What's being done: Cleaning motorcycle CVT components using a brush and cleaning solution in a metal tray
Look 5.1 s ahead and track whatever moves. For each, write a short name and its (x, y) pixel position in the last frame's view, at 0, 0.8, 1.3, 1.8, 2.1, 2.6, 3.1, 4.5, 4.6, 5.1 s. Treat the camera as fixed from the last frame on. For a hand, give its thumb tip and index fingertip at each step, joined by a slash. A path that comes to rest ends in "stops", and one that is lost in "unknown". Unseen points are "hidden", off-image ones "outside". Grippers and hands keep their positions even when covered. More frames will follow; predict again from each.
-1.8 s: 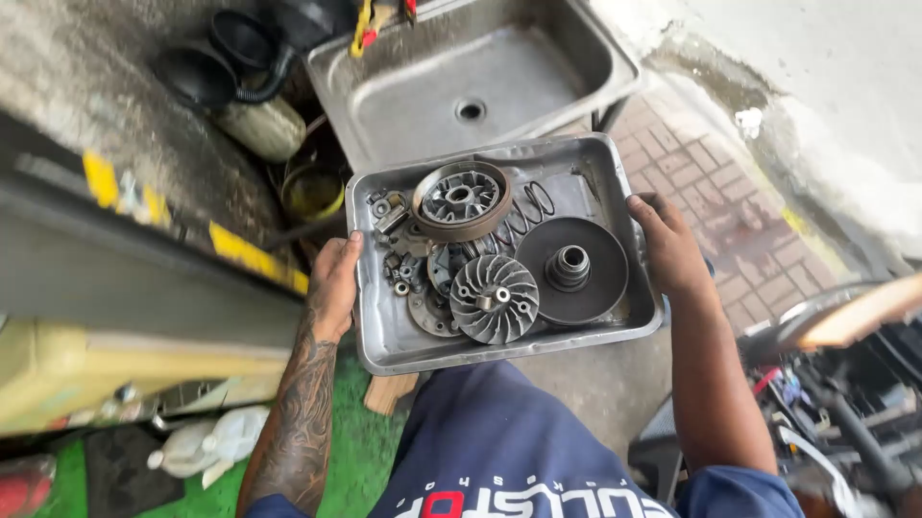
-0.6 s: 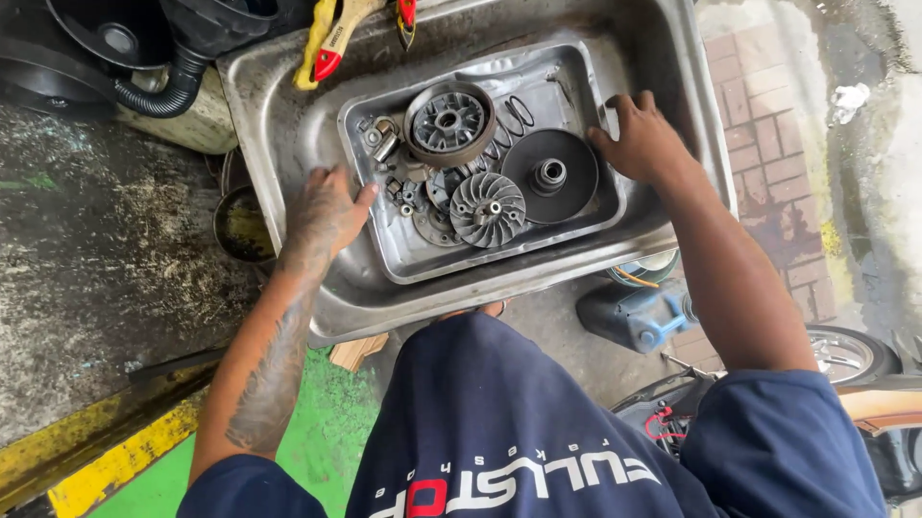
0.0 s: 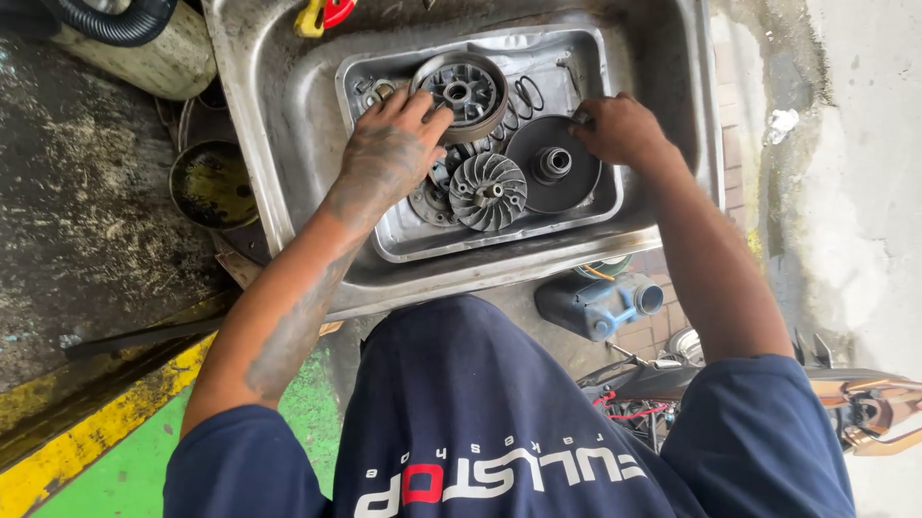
dark pulley disc with shaft: (553, 164) (618, 167) (518, 323) (367, 275) (357, 253) (354, 245) hidden hidden hidden hidden
round ribbed variator pulley: (460, 95) (458, 96) hidden hidden hidden hidden hidden (517, 96) (525, 95) (534, 118)
large coil spring: (516, 107) (516, 107) (516, 107) (516, 107) (516, 107) (516, 107) (516, 107) (562, 165) (570, 169) (601, 173)
left hand: (439, 156)/(437, 121) (323, 355)/(325, 341) (321, 463)/(315, 452) (303, 491)/(303, 483) outside/(307, 513) (309, 503)/(303, 493) (342, 398)/(340, 384) (481, 99)/(486, 116) (492, 105)/(495, 118) (463, 128)/(492, 127)
right hand: (568, 129)/(581, 117) (668, 166)/(681, 148) (558, 339)/(562, 326) (400, 294)/(406, 289) (378, 277)/(388, 268) (475, 346)/(481, 341) (533, 365)/(538, 360) (562, 200)/(589, 162) (579, 206)/(609, 179) (587, 184)/(627, 156)

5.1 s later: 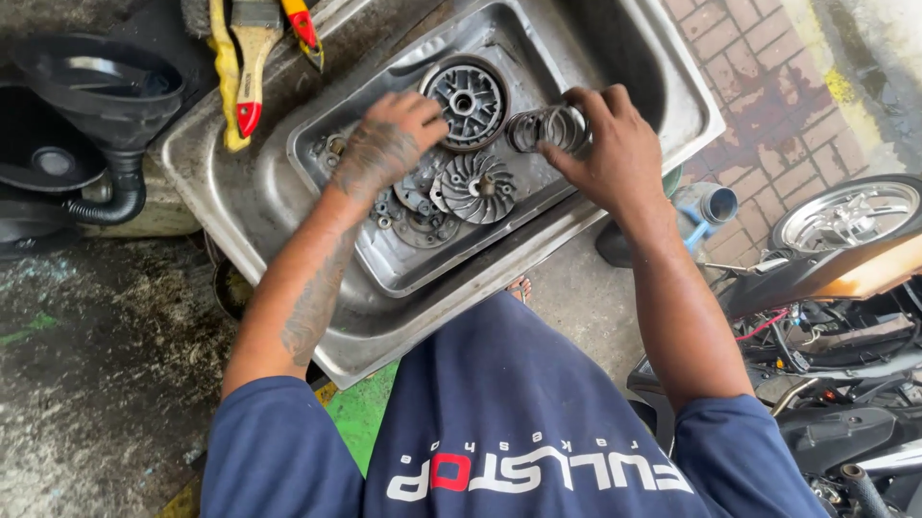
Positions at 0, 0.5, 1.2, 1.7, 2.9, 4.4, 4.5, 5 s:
large coil spring: (547, 129) (536, 119) (525, 123) stops
small metal ramp plate: hidden (378, 136) (394, 112) stops
plastic bottle of yellow cleaning solution: hidden hidden hidden hidden hidden hidden (294, 26) (359, 197)
left hand: (414, 143)/(438, 129) (385, 147)/(394, 134) (406, 207)/(397, 181) (460, 210)/(478, 188) (416, 187)/(411, 169) unknown
right hand: (540, 145)/(570, 97) (529, 137)/(551, 76) (540, 143)/(542, 95) (578, 135)/(551, 100) (578, 129)/(553, 104) (578, 150)/(572, 107) (570, 149)/(569, 105) (546, 162)/(552, 112)

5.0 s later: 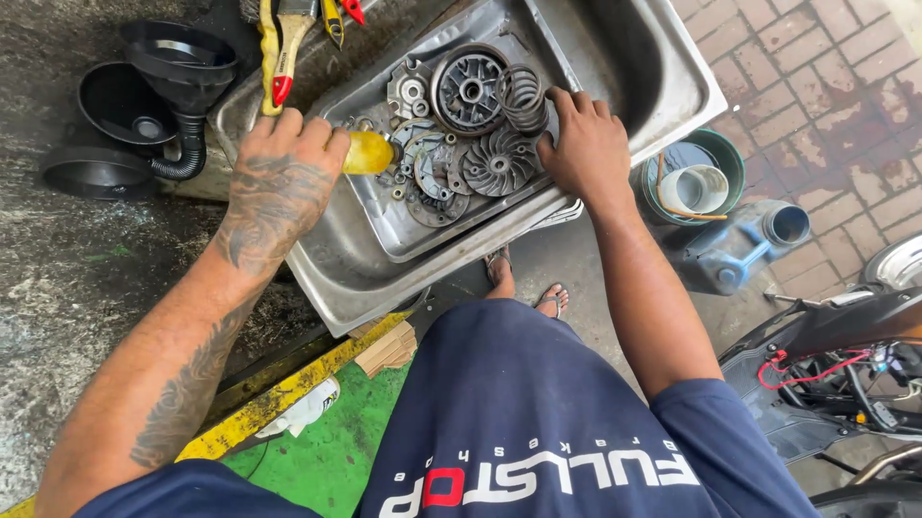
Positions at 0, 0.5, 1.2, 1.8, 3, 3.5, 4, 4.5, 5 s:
plastic bottle of yellow cleaning solution: (353, 151) (362, 91) (384, 113) (394, 153) (403, 193) (381, 205) (361, 209) (360, 213) (303, 191)
left hand: (321, 151)/(329, 139) (347, 87)/(330, 89) (355, 100)/(352, 119) (344, 134)/(359, 162) (353, 181)/(368, 215) (339, 202)/(351, 229) (327, 232)/(326, 231) (327, 223)/(322, 232) (274, 192)/(262, 210)

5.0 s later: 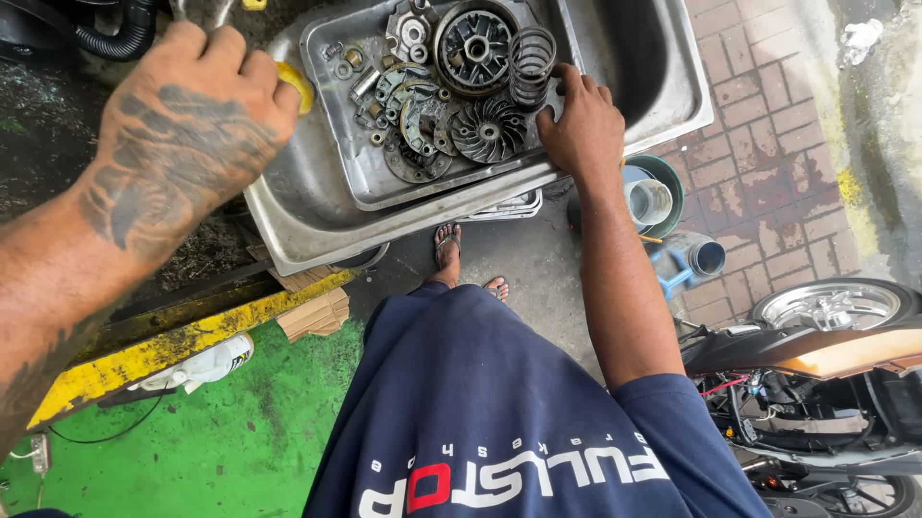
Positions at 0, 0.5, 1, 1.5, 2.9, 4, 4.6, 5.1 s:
plastic bottle of yellow cleaning solution: (287, 88) (299, 88) (305, 83) (340, 28) (392, 67) (365, 159) (315, 165) (281, 85)
left hand: (251, 79)/(232, 96) (256, 77)/(254, 80) (268, 61)/(268, 97) (292, 7)/(297, 45) (353, 55)/(352, 74) (329, 141)/(332, 169) (270, 172)/(294, 155) (248, 108)/(256, 117)

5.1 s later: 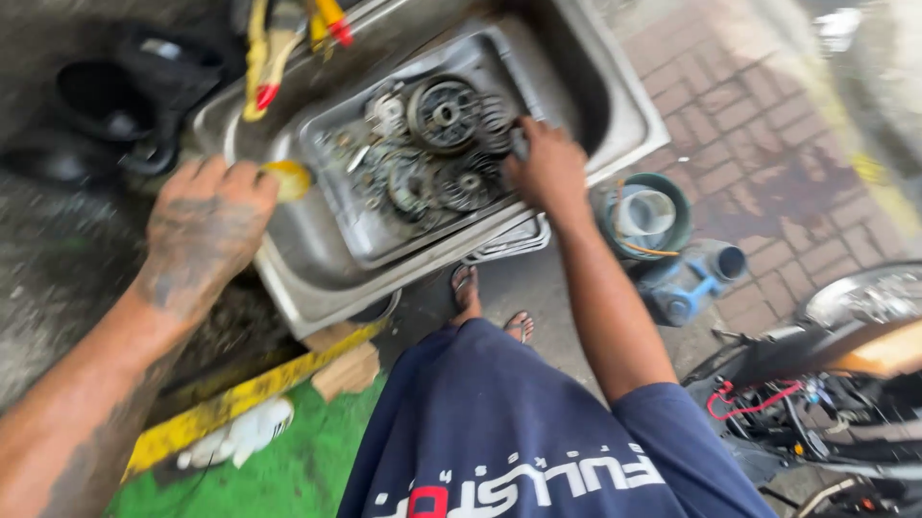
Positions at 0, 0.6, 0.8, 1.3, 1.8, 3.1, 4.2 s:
large coil spring: (494, 124) (494, 124) (494, 124) (494, 124) (494, 124) (504, 125) (489, 147)
plastic bottle of yellow cleaning solution: (281, 180) (296, 178) (328, 199) (361, 206) (342, 102) (449, 134) (405, 139)
left hand: (256, 203)/(263, 209) (264, 222)/(272, 203) (280, 224)/(295, 208) (321, 207)/(332, 201) (336, 123)/(314, 118) (415, 118)/(414, 127) (379, 152)/(379, 149)
right hand: (511, 161)/(520, 123) (511, 156)/(521, 123) (515, 154)/(522, 119) (513, 155)/(522, 122) (514, 152)/(519, 121) (508, 155)/(514, 93) (497, 166)/(491, 131)

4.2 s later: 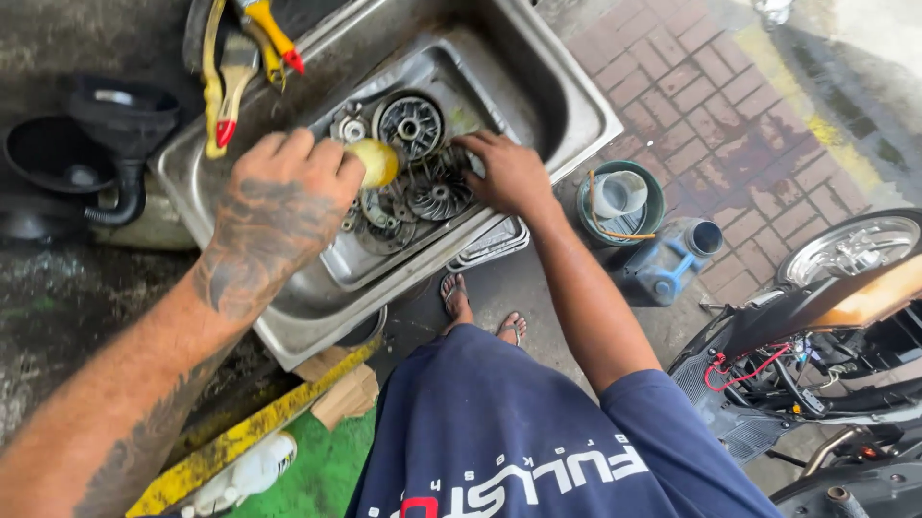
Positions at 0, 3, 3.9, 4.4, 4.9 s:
large coil spring: (454, 158) hidden (474, 154) stops
plastic bottle of yellow cleaning solution: (366, 163) hidden outside stops
yellow paintbrush with red tip: (268, 24) (268, 24) (268, 24) outside outside
right hand: (465, 176)/(454, 143) (625, 380)/(626, 374) (597, 135)/(585, 124) (529, 146)/(526, 124) (530, 144)/(524, 126)

